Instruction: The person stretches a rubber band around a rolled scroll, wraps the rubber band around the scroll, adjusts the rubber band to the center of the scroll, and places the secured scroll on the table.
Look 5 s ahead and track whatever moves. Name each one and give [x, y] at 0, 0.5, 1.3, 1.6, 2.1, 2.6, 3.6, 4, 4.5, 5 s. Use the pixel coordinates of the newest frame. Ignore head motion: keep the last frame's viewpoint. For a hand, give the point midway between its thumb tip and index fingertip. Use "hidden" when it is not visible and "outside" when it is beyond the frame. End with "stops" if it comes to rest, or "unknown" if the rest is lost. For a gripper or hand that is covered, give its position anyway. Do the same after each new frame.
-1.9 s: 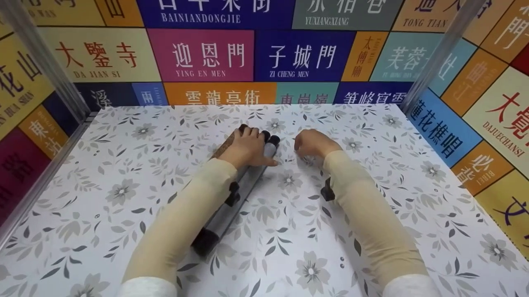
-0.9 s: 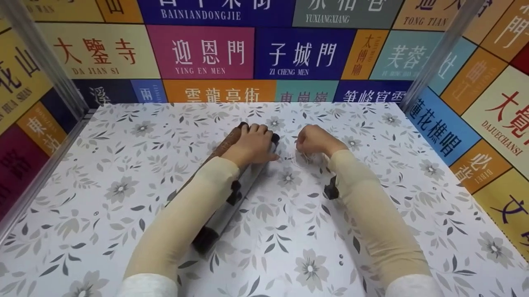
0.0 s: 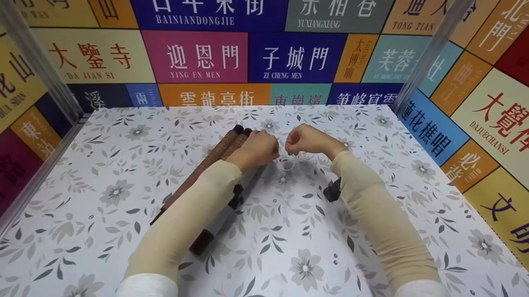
white rubber band: [287, 162] [286, 159] [281, 147] [281, 153] [282, 155] [282, 154] [283, 151] stops
left hand: [280, 152] [276, 148] [278, 151] [275, 147] [278, 138] [287, 160] [270, 146] [260, 153] [257, 161] [261, 169]
right hand: [293, 147] [293, 146] [289, 136] [283, 144] [281, 156] [289, 154] [285, 153] stops

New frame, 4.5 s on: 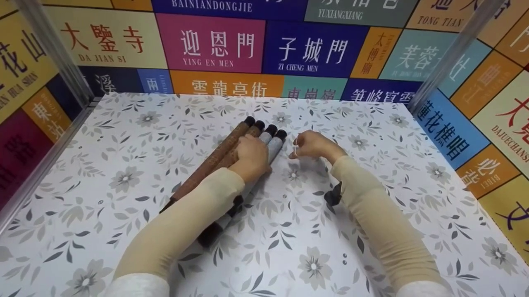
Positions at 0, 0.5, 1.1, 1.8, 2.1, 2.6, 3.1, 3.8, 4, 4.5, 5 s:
pair of light blue rolled scrolls: [246, 181] [248, 183] [248, 183] [254, 181] [258, 181] [258, 178] [256, 179] [263, 186] [264, 187] [263, 185] [257, 176]
white rubber band: [295, 148] [297, 145] [300, 143] [303, 137] [303, 135] [308, 133] [306, 135] [317, 151] [318, 152] [316, 151] [302, 133]
left hand: [269, 155] [272, 163] [269, 166] [278, 165] [282, 167] [281, 161] [280, 163] [288, 173] [290, 174] [287, 172] [282, 158]
right hand: [298, 147] [300, 145] [302, 143] [302, 135] [300, 134] [300, 124] [300, 121] [307, 146] [311, 151] [311, 147] [312, 153]

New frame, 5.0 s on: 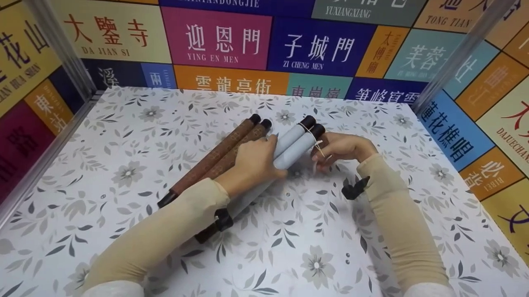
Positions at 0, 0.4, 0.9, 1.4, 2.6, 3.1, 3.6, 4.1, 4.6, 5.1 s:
pair of light blue rolled scrolls: [261, 174] [265, 172] [268, 183] [267, 176] [261, 175] [261, 181] [259, 174] stops
white rubber band: [308, 131] [312, 126] [326, 141] [318, 129] [299, 128] [294, 137] [280, 148] [283, 141] [291, 134] [291, 130]
white rubber band: [320, 151] [318, 152] hidden hidden [308, 145] [305, 148] [303, 151] [301, 154] [306, 155] [302, 155]
left hand: [286, 156] [289, 155] [296, 165] [292, 157] [282, 153] [287, 162] [282, 148] [280, 145] [281, 150] [290, 138]
right hand: [317, 152] [307, 163] unknown

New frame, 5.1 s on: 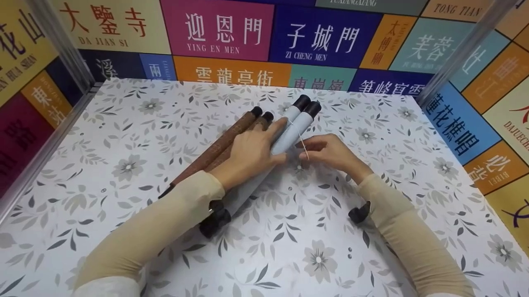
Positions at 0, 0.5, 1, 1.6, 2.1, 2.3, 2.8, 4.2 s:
pair of light blue rolled scrolls: [261, 164] [261, 163] [263, 166] [259, 166] [259, 162] [258, 161] [259, 163] [257, 177]
white rubber band: [293, 123] [293, 122] [292, 124] [282, 119] [275, 118] [273, 112] [281, 111] [287, 126]
white rubber band: [304, 148] [305, 148] [305, 145] [315, 134] [313, 154] [318, 150] [330, 135] [322, 124]
left hand: [293, 131] [291, 130] [293, 131] [281, 123] [276, 120] [274, 119] [279, 121] [283, 137]
right hand: [304, 148] [305, 147] [308, 142] [324, 139] [303, 148] [308, 133] [326, 119] [320, 108]

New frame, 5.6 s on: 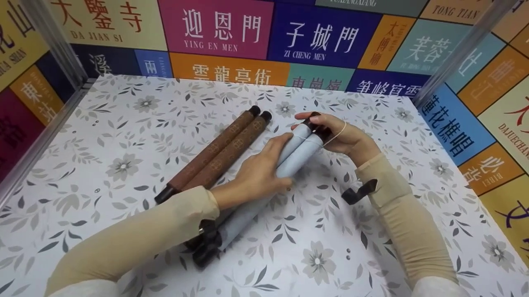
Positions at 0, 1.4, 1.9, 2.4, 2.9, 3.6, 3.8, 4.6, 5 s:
pair of light blue rolled scrolls: [263, 188] [258, 194] [258, 192] [261, 192] [260, 191] [261, 181] [265, 172] [265, 170] [268, 164]
white rubber band: [304, 139] [299, 143] [299, 141] [309, 150] [307, 144] [287, 117] [286, 107] [278, 105] [281, 101]
white rubber band: [336, 134] [316, 132] [304, 120] [304, 135] [304, 139] [287, 117] [286, 107] [278, 105] [281, 101]
left hand: [296, 152] [290, 155] [293, 154] [296, 160] [295, 156] [288, 135] [286, 125] [279, 124] [282, 122]
right hand: [307, 115] [308, 120] [296, 121] [307, 140] [304, 129] [302, 96] [299, 91] [290, 104] [291, 108]

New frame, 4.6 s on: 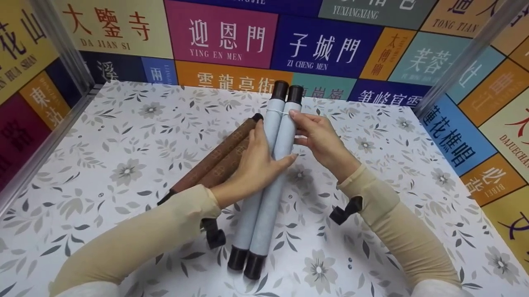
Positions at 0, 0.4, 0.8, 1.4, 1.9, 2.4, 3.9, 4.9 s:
pair of light blue rolled scrolls: [268, 177] [271, 172] [274, 170] [278, 164] stops
white rubber band: [281, 113] [284, 110] [284, 106] [283, 99] [285, 98] [280, 99] [283, 104] [279, 110]
white rubber band: [281, 113] [284, 110] [284, 106] [283, 99] [285, 98] [280, 99] [283, 104] [279, 110]
left hand: [281, 132] [285, 130] [290, 135] [294, 132] [296, 131] [291, 130] [296, 132] [296, 134]
right hand: [293, 113] [294, 117] [298, 109] [297, 95] [297, 99] [290, 110] [283, 111] [283, 112]

